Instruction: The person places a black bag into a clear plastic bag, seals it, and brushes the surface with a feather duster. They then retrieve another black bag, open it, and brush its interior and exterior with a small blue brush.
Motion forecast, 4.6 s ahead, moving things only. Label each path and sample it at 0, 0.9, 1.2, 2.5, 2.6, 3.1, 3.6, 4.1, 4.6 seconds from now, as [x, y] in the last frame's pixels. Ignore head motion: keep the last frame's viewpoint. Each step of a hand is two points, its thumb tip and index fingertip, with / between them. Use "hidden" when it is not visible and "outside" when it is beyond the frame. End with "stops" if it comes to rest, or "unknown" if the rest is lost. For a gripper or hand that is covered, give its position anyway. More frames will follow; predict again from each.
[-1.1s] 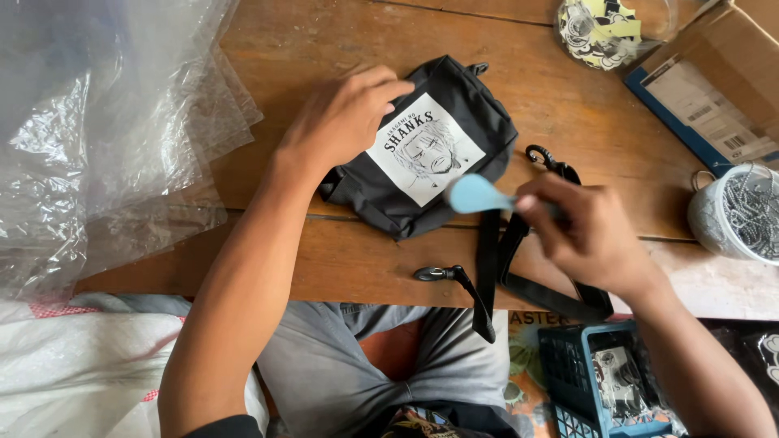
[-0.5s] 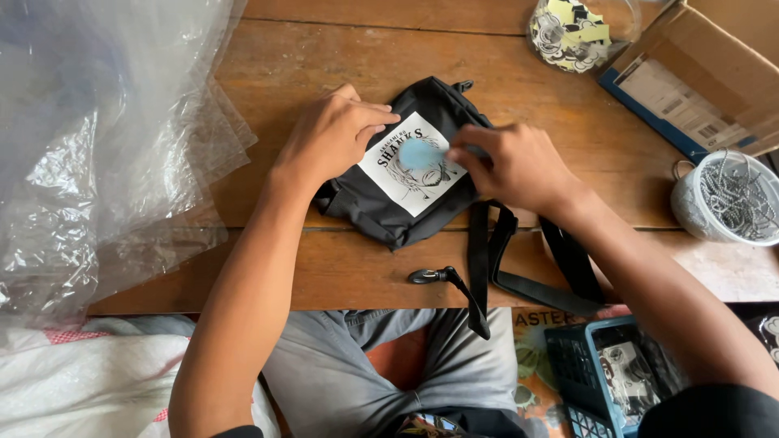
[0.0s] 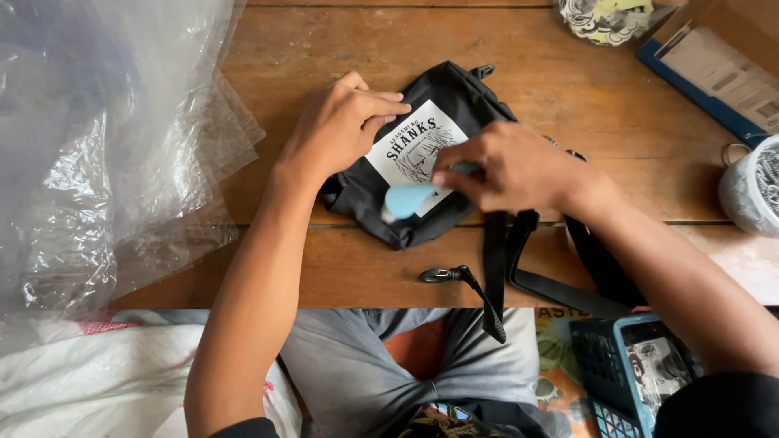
small black bag with white printed patch: [417, 156] [433, 157] [438, 144] [448, 156] [447, 158] [448, 164] [456, 163] stops
small light blue brush: [428, 189] [509, 70] [559, 25] [465, 146] [461, 146] [477, 105] [502, 125] [475, 128] [525, 96]
left hand: [382, 119]/[408, 107] [438, 154]/[429, 126] [463, 240]/[458, 153] [401, 105]/[408, 100] [401, 106]/[409, 102] [417, 113]/[408, 111] [418, 118]/[410, 120] stops
right hand: [433, 180]/[437, 188] [525, 69]/[542, 75] [575, 30]/[583, 37] [479, 141]/[474, 144] [476, 138]/[479, 138] [491, 102]/[499, 103] [513, 117]/[517, 119] [486, 120]/[492, 122] [539, 86]/[545, 93]

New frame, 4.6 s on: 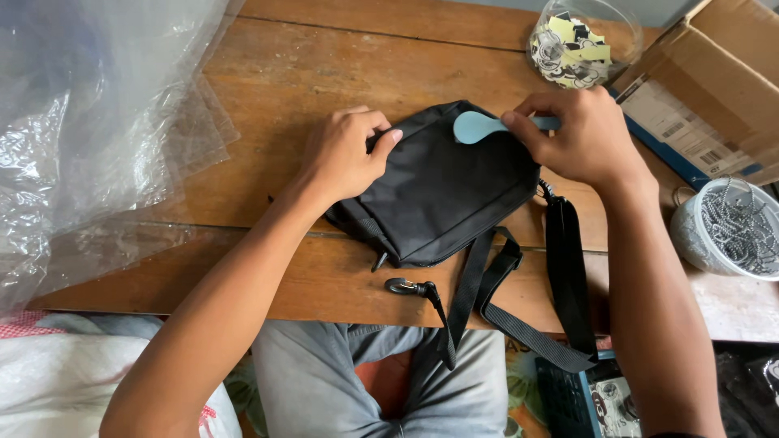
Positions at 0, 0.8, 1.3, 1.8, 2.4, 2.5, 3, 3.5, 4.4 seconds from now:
small black bag with white printed patch: [433, 185] [437, 186] [440, 181] [427, 180] [437, 177] [437, 177] [439, 174] [440, 174] [436, 137]
small light blue brush: [497, 125] [479, 114] [486, 105] [437, 132] [480, 114] [461, 150] [477, 150] [507, 185] [554, 100]
left hand: [395, 133]/[385, 142] [388, 125]/[377, 145] [385, 117]/[382, 136] [368, 163]/[388, 127] [361, 192]/[393, 131] [361, 191]/[391, 131] [362, 191]/[394, 130] [358, 192]/[395, 142] [364, 158]/[369, 110]
right hand: [510, 117]/[515, 125] [491, 112]/[492, 113] [498, 109]/[502, 108] [452, 134]/[459, 131] [493, 115]/[500, 115] [475, 150]/[475, 157] [494, 145]/[503, 154] [526, 181]/[530, 189] [573, 96]/[575, 112]

